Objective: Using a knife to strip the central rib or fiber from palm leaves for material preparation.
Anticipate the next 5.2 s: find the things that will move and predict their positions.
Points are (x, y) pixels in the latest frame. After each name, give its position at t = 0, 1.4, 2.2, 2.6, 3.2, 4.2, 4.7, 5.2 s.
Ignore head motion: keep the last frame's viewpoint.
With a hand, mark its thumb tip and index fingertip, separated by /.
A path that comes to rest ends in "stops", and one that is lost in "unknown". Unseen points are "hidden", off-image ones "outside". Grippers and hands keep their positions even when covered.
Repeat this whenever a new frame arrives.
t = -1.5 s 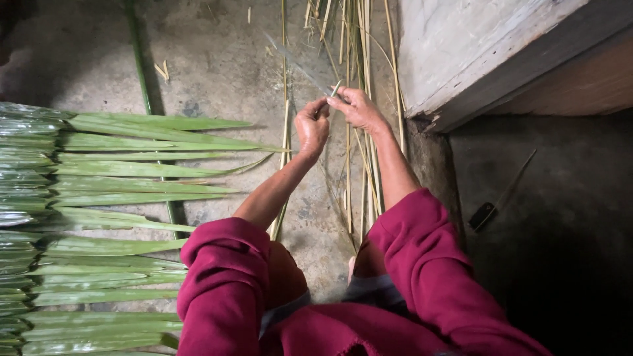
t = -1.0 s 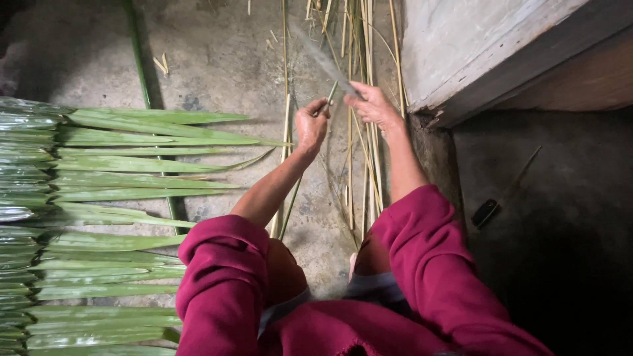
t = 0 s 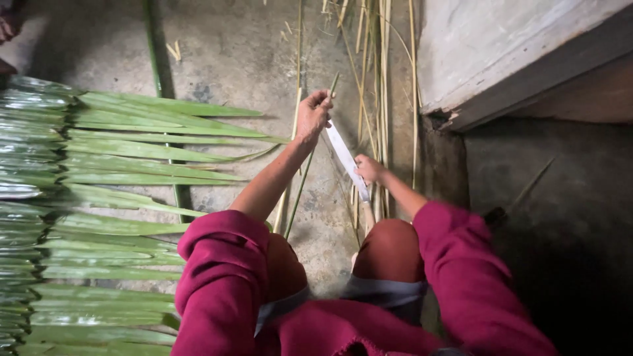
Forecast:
long knife with wooden handle: (354, 174) (335, 186) stops
thin green palm rib strip: (322, 115) (329, 104) (330, 102) (330, 101) (334, 97) stops
left hand: (329, 99)/(332, 96) (339, 87)/(341, 83) (339, 87)/(341, 84) (334, 88)/(337, 84) (341, 88)/(345, 83) (342, 87)/(346, 90) (340, 86)/(343, 90) (344, 85)/(348, 85)
right hand: (352, 176)/(354, 165) (353, 64)/(352, 61) (346, 66)/(347, 68) (343, 70)/(341, 68) (352, 66)/(353, 62) (355, 63)/(355, 62) (350, 65)/(352, 65) (357, 60)/(358, 57)

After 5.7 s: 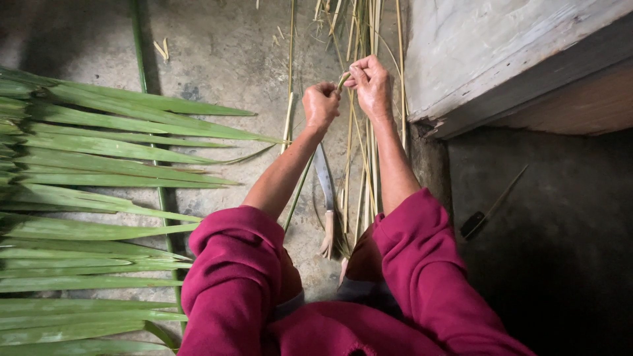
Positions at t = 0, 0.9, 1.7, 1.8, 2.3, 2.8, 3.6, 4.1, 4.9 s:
thin green palm rib strip: (332, 103) (327, 105) (320, 111) (320, 111) (315, 112) (312, 113) (315, 113) (312, 112) (309, 112)
left hand: (335, 93)/(340, 92) (334, 72)/(340, 83) (328, 72)/(328, 80) (327, 73)/(330, 80) (327, 74)/(323, 82) (321, 74)/(317, 81) (320, 78)/(324, 80) (314, 77)/(317, 77) (311, 76)/(315, 78)
right hand: (350, 69)/(352, 68) (343, 78)/(348, 70) (334, 93)/(337, 88) (334, 94)/(338, 89) (331, 102)/(333, 94) (328, 108)/(331, 99) (326, 102)/(322, 93) (324, 109)/(320, 100) (325, 118)/(319, 109)

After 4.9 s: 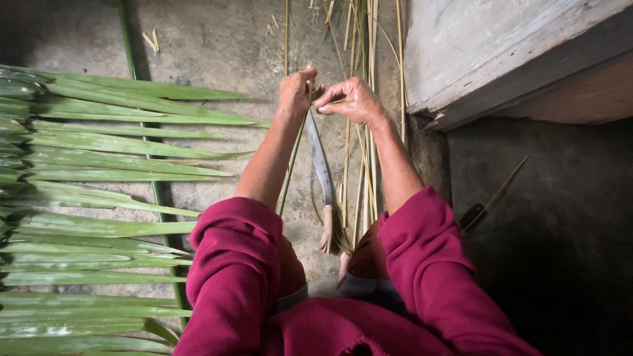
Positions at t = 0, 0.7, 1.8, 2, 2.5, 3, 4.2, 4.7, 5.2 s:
thin green palm rib strip: (308, 107) (323, 105) (315, 109) (321, 109) stops
left hand: (310, 69)/(313, 72) (329, 83)/(327, 90) (321, 81)/(323, 84) (327, 82)/(328, 83) (329, 76)/(328, 84) (324, 78)/(325, 82) (324, 74)/(327, 77) (324, 71)/(329, 73) (333, 70)/(339, 78)
right hand: (323, 112)/(318, 103) (334, 83)/(336, 78) (327, 93)/(330, 85) (329, 89)/(331, 83) (329, 94)/(333, 91) (327, 97)/(331, 97) (324, 102)/(321, 96) (326, 95)/(323, 89) (337, 78)/(338, 72)

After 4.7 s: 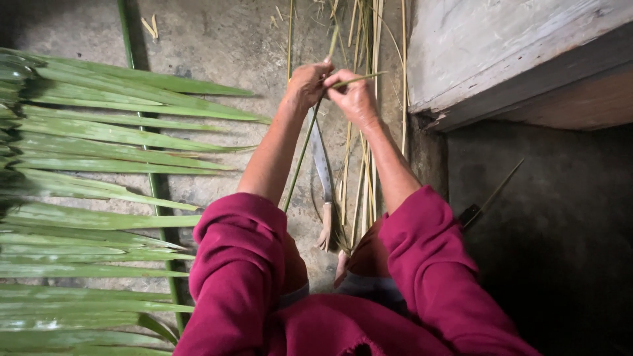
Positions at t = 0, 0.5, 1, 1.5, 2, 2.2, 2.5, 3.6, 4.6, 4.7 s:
left hand: (326, 63)/(330, 65) (336, 62)/(341, 71) (329, 57)/(332, 70) (324, 56)/(329, 68) (325, 56)/(329, 68) (332, 58)/(337, 67) (328, 56)/(333, 70) (320, 55)/(326, 67) (330, 52)/(336, 69) (336, 58)/(341, 74)
right hand: (328, 89)/(325, 82) (341, 71)/(341, 64) (336, 79)/(338, 73) (334, 84)/(336, 78) (340, 77)/(341, 72) (336, 78)/(336, 73) (333, 82)/(334, 79) (327, 84)/(327, 93) (332, 80)/(332, 86) (336, 80)/(338, 84)

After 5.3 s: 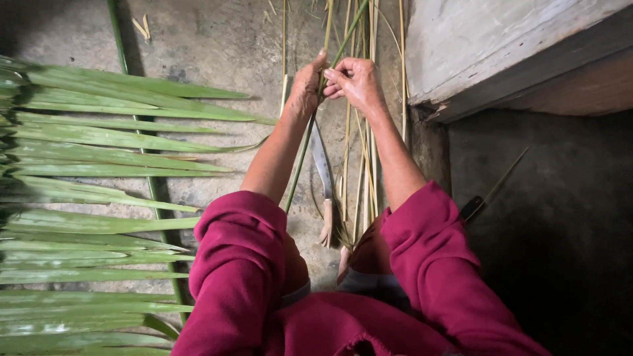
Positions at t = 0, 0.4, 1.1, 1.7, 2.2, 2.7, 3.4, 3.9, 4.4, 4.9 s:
left hand: (321, 52)/(328, 65) (316, 49)/(324, 61) (335, 52)/(342, 77) (328, 46)/(335, 67) (325, 47)/(337, 63) (322, 43)/(333, 59) (312, 46)/(325, 58) (323, 41)/(338, 60) (318, 48)/(325, 63) (313, 45)/(320, 58)
right hand: (327, 74)/(332, 79) (323, 84)/(327, 83) (337, 71)/(339, 73) (336, 69)/(341, 63) (336, 65)/(344, 62) (335, 63)/(334, 62) (329, 71)/(330, 69) (332, 74)/(335, 69) (329, 78)/(332, 76) (328, 81)/(330, 79)

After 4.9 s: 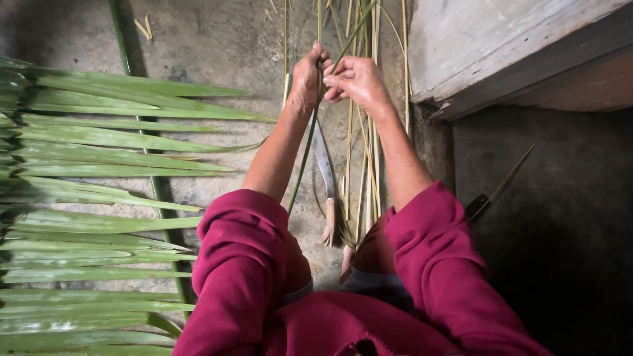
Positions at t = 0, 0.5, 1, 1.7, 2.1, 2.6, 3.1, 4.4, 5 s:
left hand: (314, 44)/(321, 57) (329, 45)/(336, 58) (317, 46)/(324, 57) (324, 45)/(339, 62) (318, 45)/(332, 59) (312, 46)/(325, 58) (327, 48)/(336, 69) (333, 51)/(336, 68) (323, 48)/(338, 61)
right hand: (329, 80)/(331, 78) (335, 67)/(336, 69) (332, 71)/(334, 73) (336, 69)/(337, 67) (334, 70)/(335, 67) (326, 79)/(330, 79) (330, 70)/(332, 70) (336, 68)/(340, 69) (336, 68)/(338, 69)

